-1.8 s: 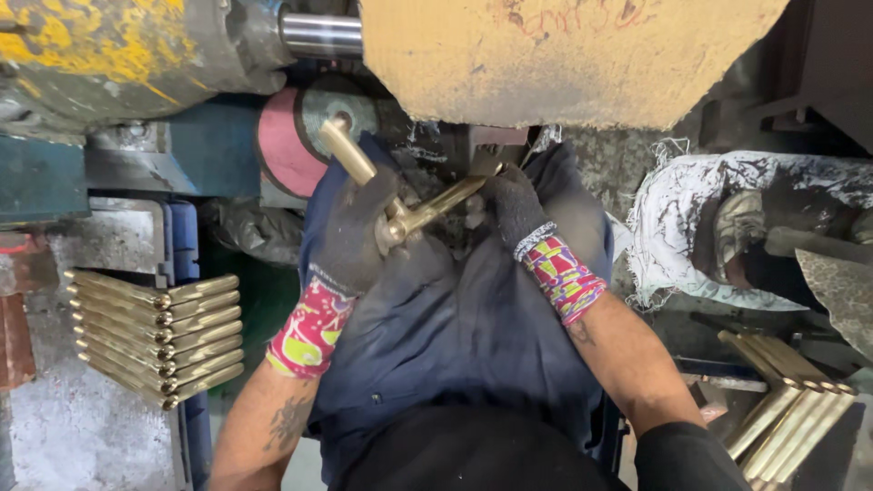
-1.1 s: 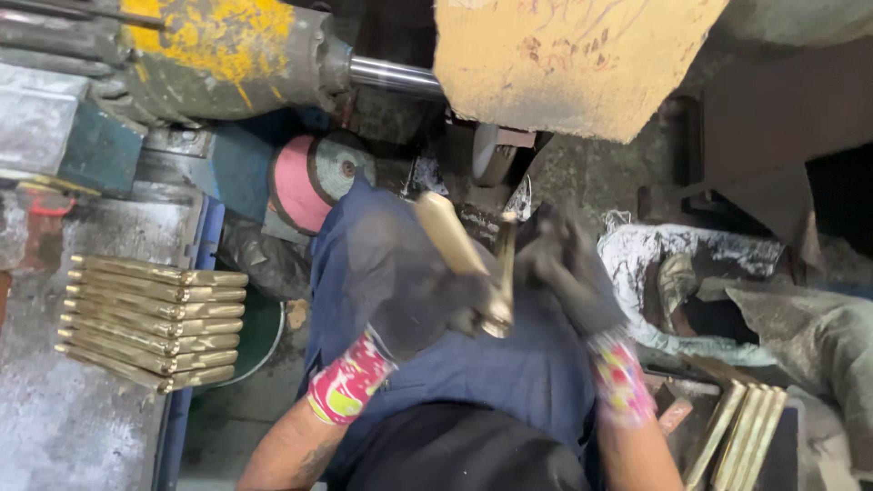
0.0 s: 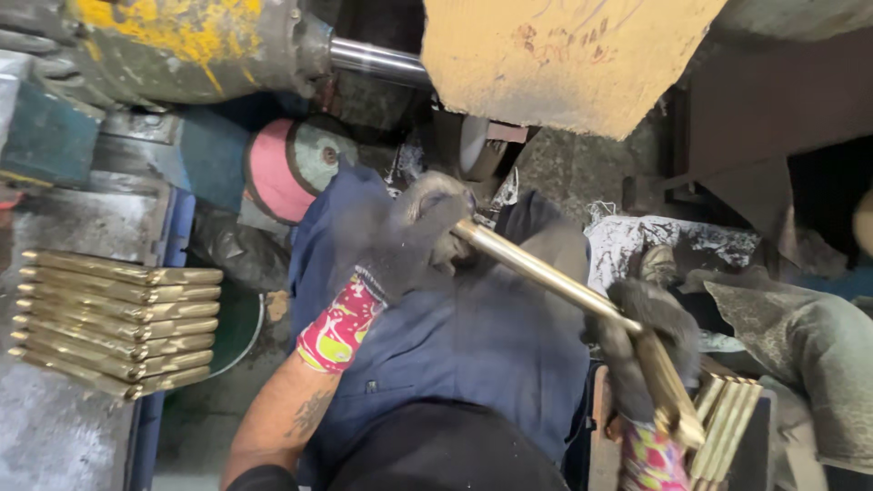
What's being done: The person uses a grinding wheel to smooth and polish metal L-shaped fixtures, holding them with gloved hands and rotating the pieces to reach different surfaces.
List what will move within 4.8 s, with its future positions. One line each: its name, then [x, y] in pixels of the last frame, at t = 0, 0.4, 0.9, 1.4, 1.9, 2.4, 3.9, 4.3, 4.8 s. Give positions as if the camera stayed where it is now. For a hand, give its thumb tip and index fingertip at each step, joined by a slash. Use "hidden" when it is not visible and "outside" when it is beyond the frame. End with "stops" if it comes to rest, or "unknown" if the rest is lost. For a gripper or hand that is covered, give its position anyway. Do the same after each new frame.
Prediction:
brass L-shaped fixture: [580, 293] [529, 206] [492, 201] [527, 206] [501, 208] [533, 208] [539, 205] [541, 214] [541, 212]
left hand: [460, 210]/[464, 209] [457, 197]/[458, 171] [431, 203]/[431, 181] [450, 177]/[460, 187] [424, 179]/[435, 199] [455, 183]/[463, 186] [450, 166]/[465, 191] [461, 215]/[456, 184] [459, 195]/[461, 179]
right hand: [614, 330]/[624, 313] [559, 205]/[561, 204] [527, 192]/[530, 177] [565, 190]/[563, 195] [543, 182]/[541, 183] [579, 186]/[568, 187] [597, 183]/[566, 185] [600, 188]/[568, 189] [596, 191]/[567, 192]

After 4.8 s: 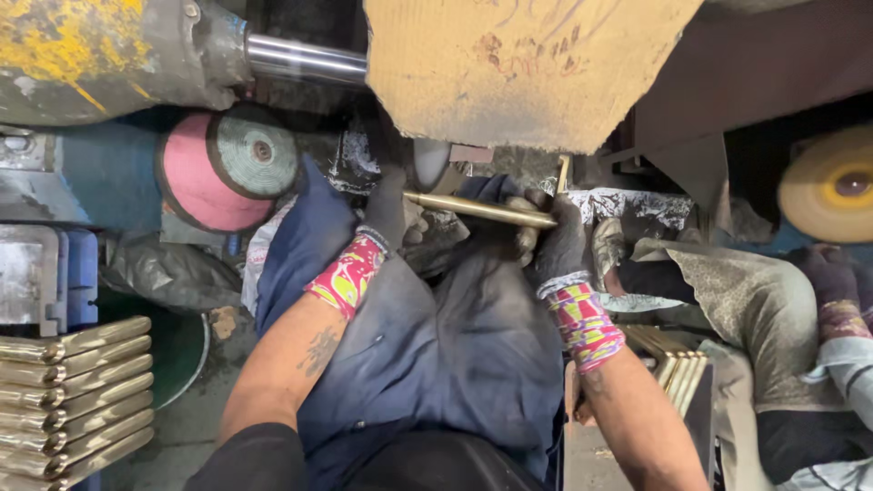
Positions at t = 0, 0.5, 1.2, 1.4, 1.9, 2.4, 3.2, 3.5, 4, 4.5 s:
brass L-shaped fixture: [505, 214] [497, 214] [471, 245] [503, 370] [525, 351] [580, 457] [556, 426] [509, 266] [501, 227] [513, 240]
left hand: [412, 195]/[413, 175] [407, 213]/[400, 175] [354, 155]/[376, 170] [438, 179]/[474, 177] [609, 200]/[638, 183] [696, 284]/[704, 258] [469, 333]/[484, 282] [401, 216]/[406, 227] [411, 191]/[424, 195] [412, 194]/[414, 200]
right hand: [564, 195]/[532, 195] [560, 197]/[519, 201] [533, 263]/[518, 240] [555, 429]/[537, 410] [633, 378]/[625, 332] [510, 435]/[503, 389] [526, 407]/[515, 381] [566, 301]/[554, 279] [539, 231]/[530, 240] [550, 265]/[551, 265]

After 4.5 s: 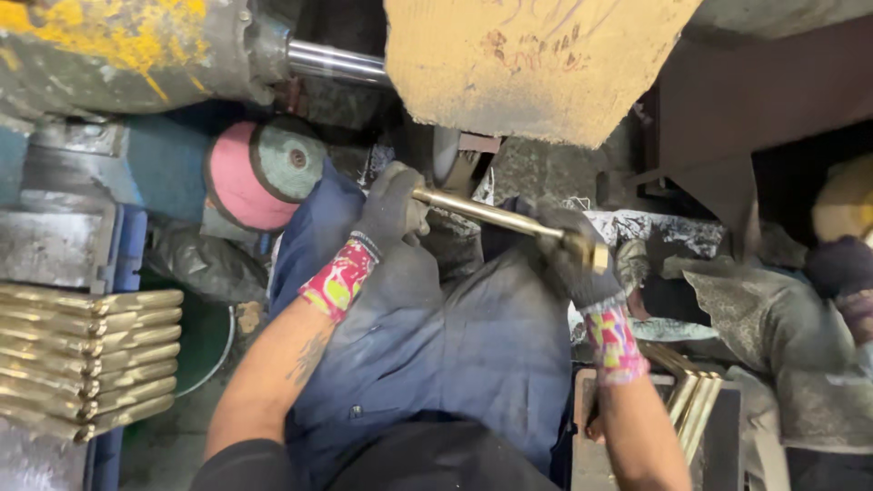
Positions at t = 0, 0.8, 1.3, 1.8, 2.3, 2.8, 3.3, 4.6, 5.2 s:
brass L-shaped fixture: [507, 220] [448, 204] [493, 207] [477, 205] [463, 210] [507, 208] [471, 208] [462, 244] [560, 388]
left hand: [419, 180]/[421, 187] [374, 205]/[372, 188] [409, 187]/[413, 188] [407, 207]/[406, 196] [395, 211]/[391, 203] [428, 206]/[428, 193] [396, 213]/[398, 197] [350, 149]/[361, 157] [603, 149]/[637, 158]
right hand: [539, 236]/[543, 243] [482, 206]/[485, 198] [533, 194]/[530, 195] [521, 186]/[512, 188] [512, 180]/[500, 190] [556, 188]/[534, 189] [521, 184]/[503, 198] [517, 255]/[516, 249] [488, 476]/[537, 458]

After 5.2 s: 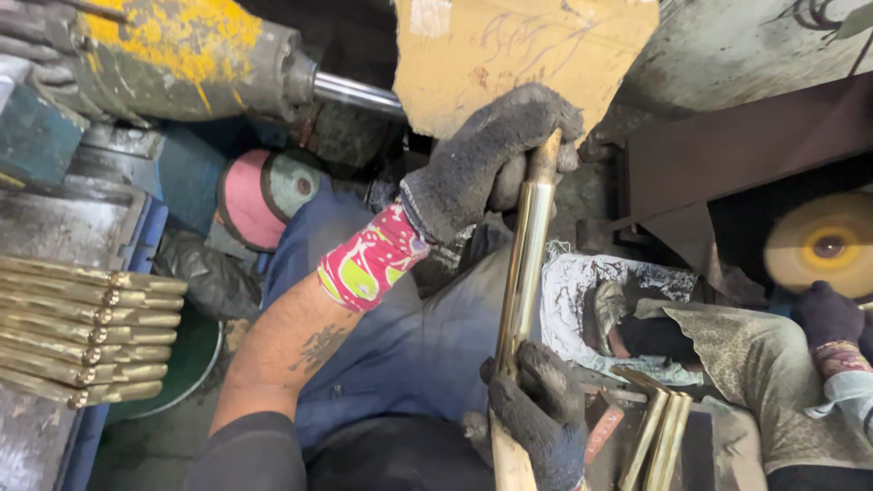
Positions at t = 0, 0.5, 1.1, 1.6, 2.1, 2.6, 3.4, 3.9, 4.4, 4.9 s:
brass L-shaped fixture: [518, 307] [702, 395] [712, 457] [705, 429] hidden hidden hidden hidden [727, 444] [727, 444]
brass L-shaped fixture: [93, 276] [93, 276] [93, 276] [93, 276] [93, 276] [93, 276] [128, 266] [170, 300] [543, 355] [614, 344]
left hand: [536, 114]/[564, 130] [599, 245]/[599, 227] [402, 244]/[403, 244] [353, 249]/[360, 250] [366, 252]/[367, 238] [96, 324]/[94, 300] [139, 243]/[142, 249] [189, 296]/[193, 288] [462, 372]/[448, 296] [496, 292]/[504, 295]
right hand: [463, 413]/[503, 383] [683, 437]/[685, 417] [684, 438]/[705, 423] [670, 445]/[715, 439] [533, 262]/[546, 246] [481, 271]/[480, 253] [476, 256]/[476, 245] [479, 285]/[460, 265] [561, 333]/[522, 339] [627, 354]/[630, 334]

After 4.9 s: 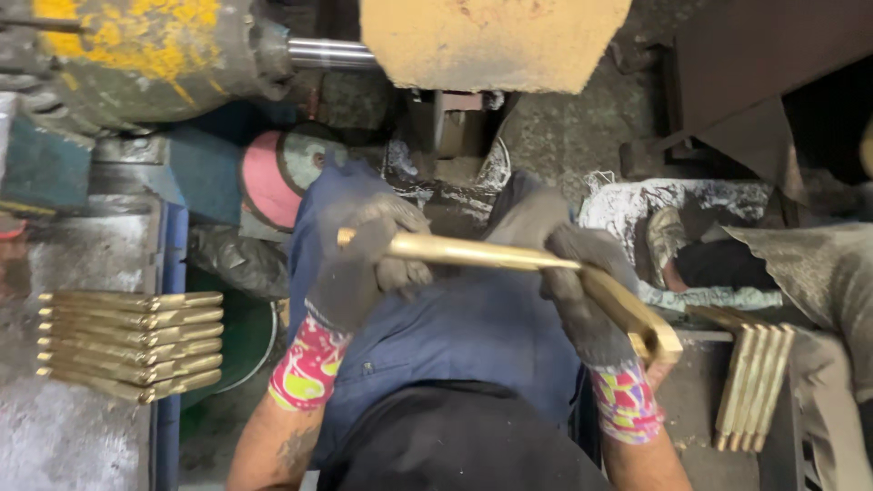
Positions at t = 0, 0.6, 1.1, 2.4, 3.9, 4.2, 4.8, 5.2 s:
brass L-shaped fixture: [518, 258] [472, 204] [452, 190] [447, 192] [420, 178] [457, 182] [426, 180] [476, 183]
reddish-brown polishing compound bar: [657, 371] [675, 370] [569, 295] [658, 297] [636, 316] stops
left hand: [383, 217]/[414, 223] [409, 192]/[417, 196] [400, 201]/[395, 195] [382, 189]/[385, 186] [356, 166]/[355, 156] [416, 190]/[413, 174] [367, 176]/[375, 179] [432, 195]/[426, 182]
right hand: [554, 269]/[562, 249] [649, 368]/[693, 366] [603, 256]/[602, 239] [628, 302]/[680, 289] [440, 189]/[440, 206] [477, 191]/[471, 206] [446, 185]/[440, 197] [488, 189]/[481, 197]

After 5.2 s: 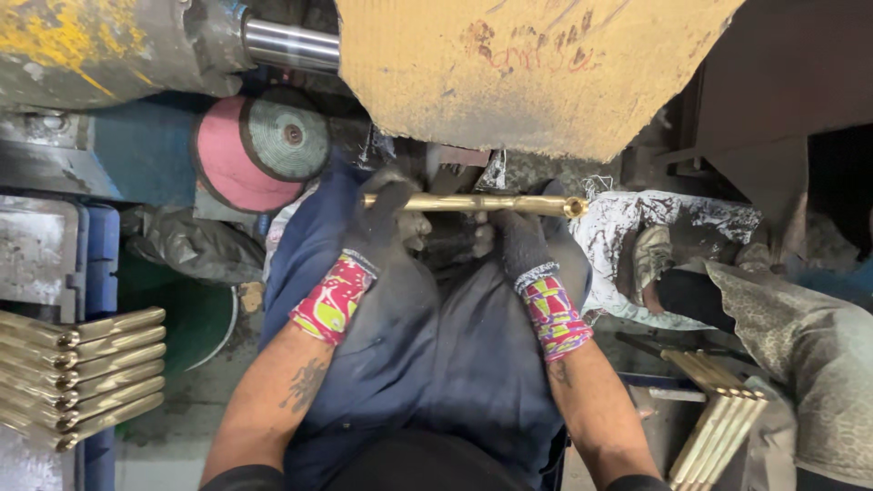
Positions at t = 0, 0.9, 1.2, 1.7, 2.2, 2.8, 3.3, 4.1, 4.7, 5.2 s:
brass L-shaped fixture: [477, 203] [466, 203] [441, 201] [447, 201] [425, 201] [458, 200] [417, 196] [425, 199] [444, 199] [458, 245]
left hand: [422, 215]/[417, 196] [417, 222]/[413, 198] [391, 218]/[386, 200] [399, 215]/[393, 196] [371, 218]/[367, 204] [418, 219]/[413, 193] [344, 198]/[352, 195] [371, 222]/[365, 199] [407, 223]/[399, 191] [369, 254]/[373, 240]
right hand: [492, 210]/[482, 217] [489, 214]/[482, 216] [466, 202]/[458, 203] [467, 205]/[461, 204] [448, 200]/[441, 202] [484, 207]/[478, 201] [440, 201]/[433, 194] [445, 201]/[440, 195] [471, 205]/[466, 199] [498, 250]/[485, 249]

